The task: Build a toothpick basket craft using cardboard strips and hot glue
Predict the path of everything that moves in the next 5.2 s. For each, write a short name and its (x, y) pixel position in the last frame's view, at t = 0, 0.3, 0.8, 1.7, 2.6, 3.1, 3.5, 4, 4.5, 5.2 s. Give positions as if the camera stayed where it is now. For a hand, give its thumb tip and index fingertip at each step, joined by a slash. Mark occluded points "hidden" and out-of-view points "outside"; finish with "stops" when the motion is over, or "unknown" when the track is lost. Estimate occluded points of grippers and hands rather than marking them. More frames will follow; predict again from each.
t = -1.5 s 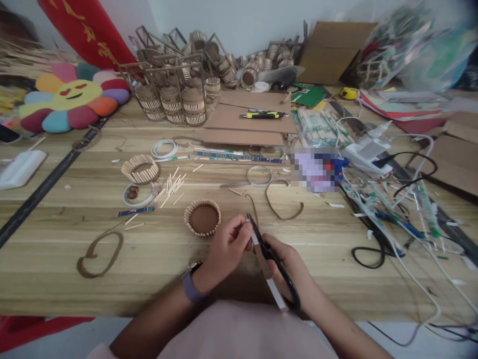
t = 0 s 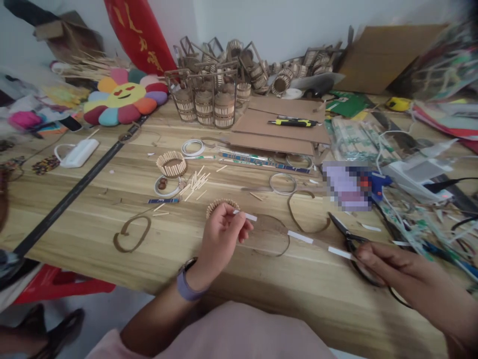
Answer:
brown cardboard strip with tape: (282, 229) (286, 232) (275, 232) (277, 236) (281, 243) (283, 247) (283, 249) (282, 248) (281, 235) (282, 232)
left hand: (246, 213)/(239, 220) (270, 222)/(262, 233) (269, 223)/(268, 239) (276, 233)/(271, 242) (276, 246)/(274, 250) (278, 253)/(277, 256) (280, 252)/(277, 257) (281, 248)/(276, 256) (279, 238)/(275, 250) (281, 246)/(280, 259)
right hand: (354, 251)/(367, 273) (303, 225)/(298, 221) (272, 230)/(277, 248) (279, 235)/(283, 250) (286, 244)/(290, 255) (288, 249)/(292, 259) (288, 249)/(294, 261) (287, 248)/(289, 259) (291, 240)/(284, 246) (293, 243)/(286, 249)

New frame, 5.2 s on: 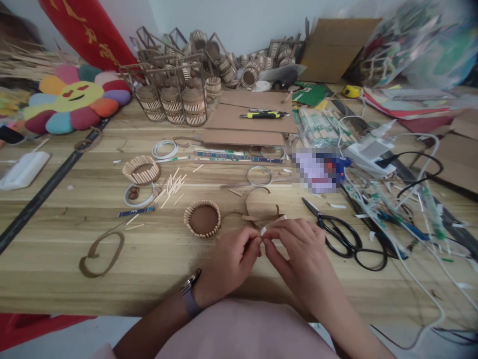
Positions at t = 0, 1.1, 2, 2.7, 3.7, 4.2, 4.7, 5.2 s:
brown cardboard strip with tape: (258, 225) (260, 226) (271, 228) (256, 229) (246, 225) stops
left hand: (259, 239)/(260, 251) (260, 242)/(260, 254) (248, 229)/(251, 239) (248, 233)/(249, 232) (247, 224)/(243, 239) (251, 232)/(252, 243) stops
right hand: (269, 235)/(263, 241) (271, 238)/(267, 245) (357, 219)/(342, 217) (271, 230)/(270, 240) (262, 229)/(260, 236) stops

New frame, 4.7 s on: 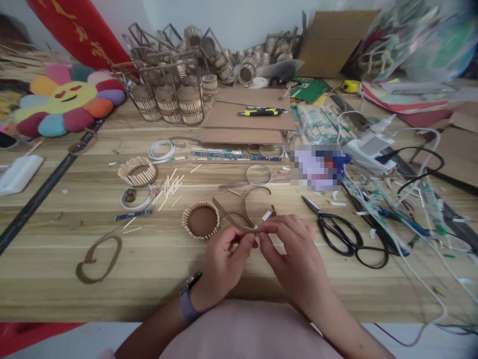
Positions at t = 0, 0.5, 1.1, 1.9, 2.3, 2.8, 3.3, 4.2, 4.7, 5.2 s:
left hand: (250, 236)/(252, 247) (251, 235)/(253, 246) (251, 235)/(253, 247) (233, 216)/(233, 225) (251, 232)/(250, 234) (250, 237)/(250, 242) (247, 231)/(243, 243) (247, 234)/(252, 241) (247, 233)/(249, 243) (247, 231)/(247, 242)
right hand: (263, 231)/(259, 238) (261, 232)/(258, 237) (263, 231)/(260, 241) (303, 218)/(296, 210) (262, 232)/(262, 244) (259, 234)/(261, 251) (264, 228)/(261, 230) (261, 231)/(257, 236) (262, 231)/(257, 239) (260, 232)/(259, 243)

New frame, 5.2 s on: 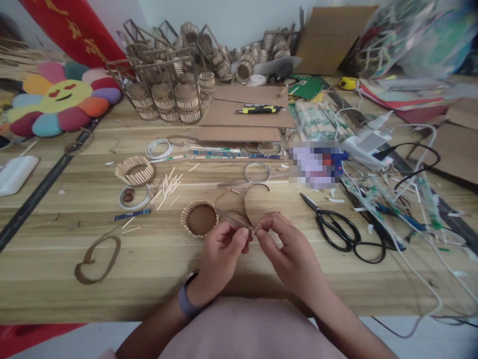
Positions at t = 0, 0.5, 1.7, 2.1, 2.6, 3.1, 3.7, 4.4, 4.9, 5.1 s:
brown cardboard strip with tape: (250, 230) (250, 231) (262, 223) (260, 218) (255, 227) (254, 228) (265, 229) (295, 257) (290, 239) (291, 236)
left hand: (246, 228)/(246, 239) (252, 232)/(245, 242) (249, 236)/(252, 241) (245, 232)/(249, 235) (250, 234)/(256, 239) (254, 237)/(258, 243) (249, 240)/(249, 246) (263, 255)/(270, 250) (252, 246)/(261, 247) (251, 246)/(262, 249)
right hand: (259, 229)/(258, 240) (260, 229)/(258, 238) (255, 232)/(261, 241) (266, 225)/(268, 233) (265, 232)/(260, 236) (267, 233)/(261, 238) (358, 204)/(356, 196) (317, 267)/(309, 269) (305, 240)/(290, 235) (307, 225)/(301, 232)

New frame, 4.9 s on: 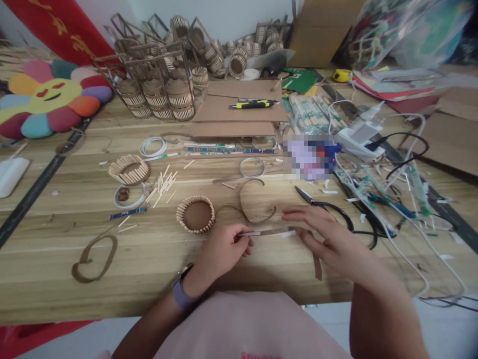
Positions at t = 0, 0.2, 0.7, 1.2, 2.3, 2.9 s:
brown cardboard strip with tape: (284, 230) (285, 227) (264, 235) (267, 237) (255, 230) (256, 235)
right hand: (298, 231)/(284, 226) (299, 215)/(295, 223) (259, 233)/(260, 242) (258, 234)/(260, 246) (259, 224)/(263, 236) (258, 229)/(260, 237)

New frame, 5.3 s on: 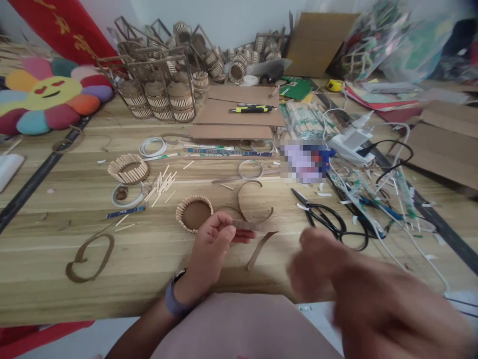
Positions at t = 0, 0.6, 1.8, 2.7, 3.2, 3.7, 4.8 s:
brown cardboard strip with tape: (261, 232) (294, 272) (288, 275) (309, 238) (317, 257) (321, 245) (283, 285)
toothpick basket with cardboard base: (194, 212) (194, 212) (214, 236) (213, 243) (226, 248) (235, 226) (238, 241)
left hand: (239, 224)/(230, 229) (214, 224)/(212, 224) (221, 240)/(218, 241) (199, 211)/(196, 230) (188, 207)/(202, 220) (226, 243)/(218, 244) unknown
right hand: (310, 288)/(307, 283) (279, 209)/(277, 213) (233, 238)/(238, 241) (267, 241)/(266, 242) (250, 236)/(252, 239) (246, 214)/(252, 220) (239, 239)/(249, 239)

